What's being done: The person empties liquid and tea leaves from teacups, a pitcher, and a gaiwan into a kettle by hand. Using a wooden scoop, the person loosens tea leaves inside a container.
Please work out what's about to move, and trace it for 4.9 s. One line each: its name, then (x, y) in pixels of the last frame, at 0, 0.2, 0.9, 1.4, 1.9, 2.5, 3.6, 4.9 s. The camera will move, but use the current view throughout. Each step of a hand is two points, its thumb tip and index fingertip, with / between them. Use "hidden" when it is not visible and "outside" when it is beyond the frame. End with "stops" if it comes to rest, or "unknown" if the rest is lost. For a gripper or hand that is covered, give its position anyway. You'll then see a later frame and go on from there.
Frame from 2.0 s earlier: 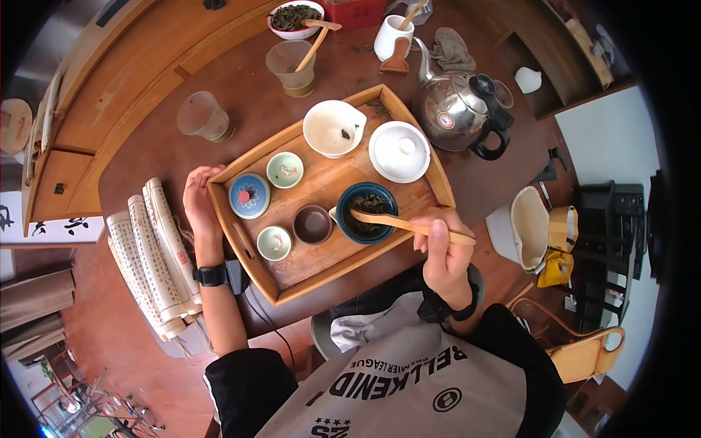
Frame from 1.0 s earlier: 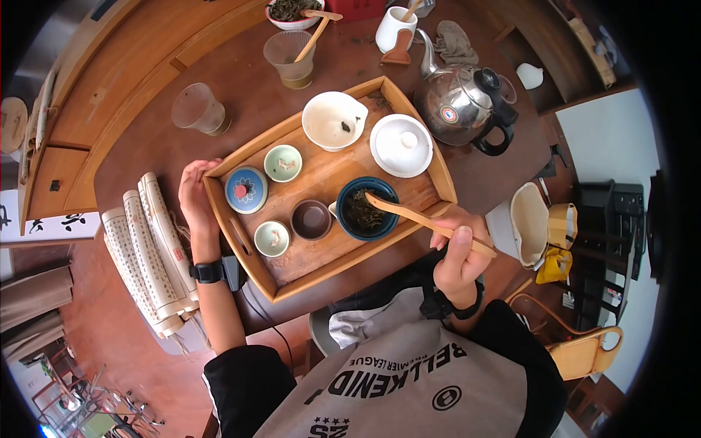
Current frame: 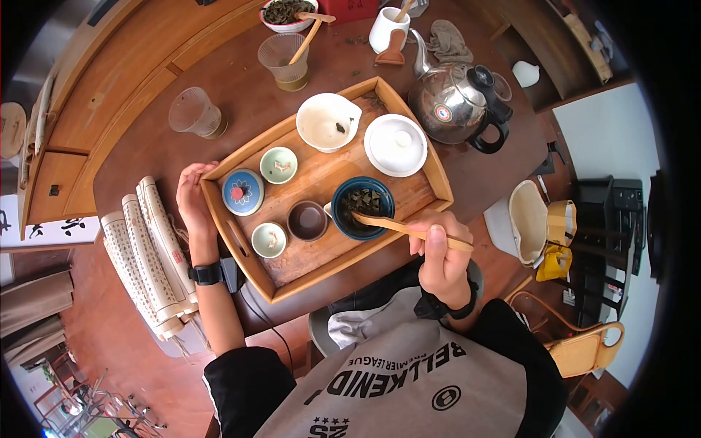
long wooden tea scoop: (412, 230) (411, 229) (411, 222) (405, 232) (409, 258) (399, 278) (377, 221) (375, 217)
right hand: (430, 224)/(410, 229) (431, 223)/(410, 228) (431, 213)/(410, 219) (415, 233)/(401, 239) (436, 268)/(411, 262) (403, 313)/(400, 266) (448, 267)/(420, 271) (455, 243)/(424, 258)

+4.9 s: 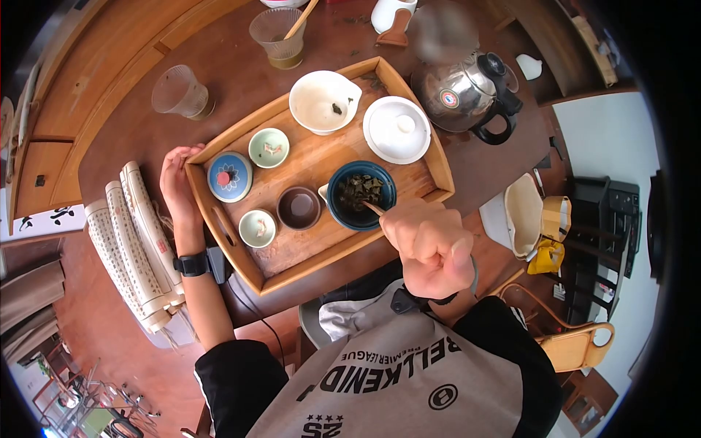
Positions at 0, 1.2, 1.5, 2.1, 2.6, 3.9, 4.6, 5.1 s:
right hand: (469, 247)/(429, 257) (479, 246)/(417, 253) (493, 226)/(428, 242) (496, 219)/(429, 239) (500, 232)/(421, 245) (332, 282)/(355, 272) (276, 231)/(304, 237) (262, 191)/(282, 208)

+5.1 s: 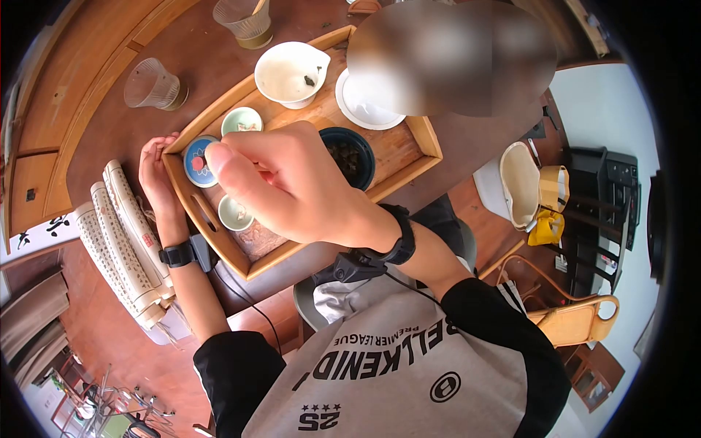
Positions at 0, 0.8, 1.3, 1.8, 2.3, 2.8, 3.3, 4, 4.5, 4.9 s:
long wooden tea scoop: hidden hidden (352, 175) (349, 178) (349, 180) (346, 186) (345, 189) (347, 184) stops
right hand: (212, 165)/(243, 183) (271, 157)/(292, 188) (469, 196)/(417, 221) (464, 229)/(410, 231) (462, 247)/(405, 238) (424, 277)/(391, 247) (418, 278)/(391, 246) (458, 242)/(406, 236) (466, 235)/(408, 232) (458, 257)/(402, 238)

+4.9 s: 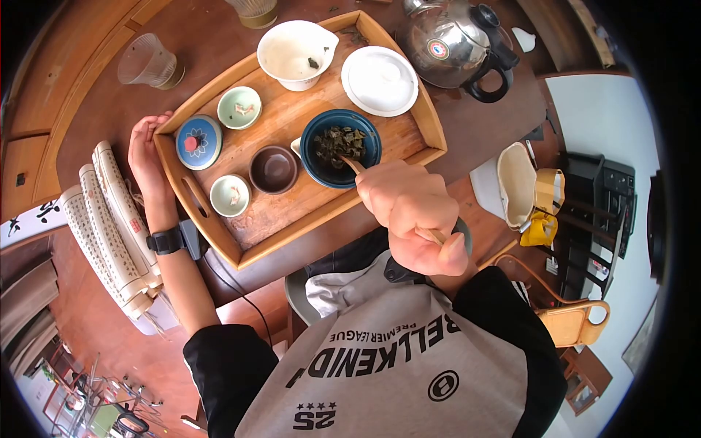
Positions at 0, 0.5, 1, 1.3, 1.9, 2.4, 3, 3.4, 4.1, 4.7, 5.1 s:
long wooden tea scoop: (357, 166) (354, 168) (353, 169) (354, 168) (355, 166) (354, 168) (355, 167) (360, 163) (345, 145) (354, 146) (382, 156)
right hand: (476, 253)/(410, 230) (464, 255)/(406, 232) (458, 262)/(406, 234) (459, 263)/(405, 232) (458, 269)/(406, 232) (453, 274)/(403, 233) (452, 276)/(404, 233) (514, 225)/(430, 220) (447, 165)/(428, 192) (510, 145)/(435, 177) (566, 179)/(476, 196)

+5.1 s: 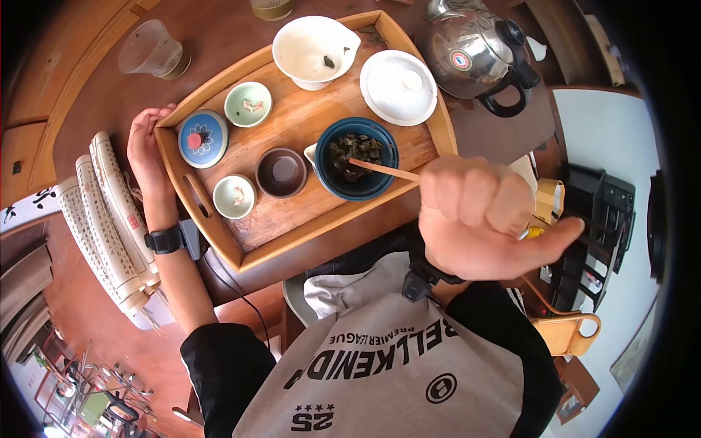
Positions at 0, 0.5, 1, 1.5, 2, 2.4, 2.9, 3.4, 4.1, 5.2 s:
long wooden tea scoop: (403, 174) (365, 168) (388, 176) (370, 148) (352, 162) (387, 165) (376, 162) (353, 158) (365, 151) (360, 170)
right hand: (580, 216)/(494, 226) (537, 154)/(452, 195) (568, 196)/(485, 222) (540, 139)/(459, 174) (539, 156)/(445, 192) (579, 191)/(488, 216) (555, 153)/(469, 190) (540, 145)/(442, 176) (537, 160)/(446, 184) (531, 186)/(446, 205)

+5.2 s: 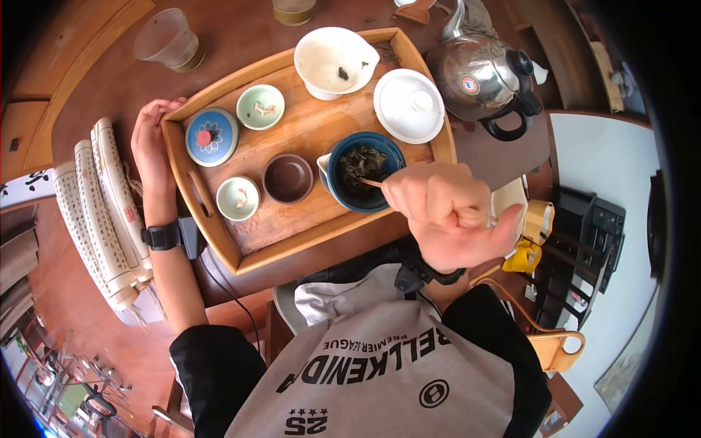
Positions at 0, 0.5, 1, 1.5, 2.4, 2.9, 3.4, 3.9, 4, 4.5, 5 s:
long wooden tea scoop: (376, 184) (375, 176) (408, 168) (390, 163) (387, 165) (372, 166) (477, 192) (437, 186) (429, 185) (389, 180) (372, 182)
right hand: (531, 210)/(452, 222) (508, 204)/(456, 219) (587, 216)/(505, 229) (585, 175)/(491, 206) (501, 162)/(477, 198) (519, 125)/(441, 175) (522, 170)/(464, 200) (470, 251)/(465, 230) (476, 241)/(478, 207) (558, 330)/(568, 311) (544, 301)/(546, 298)

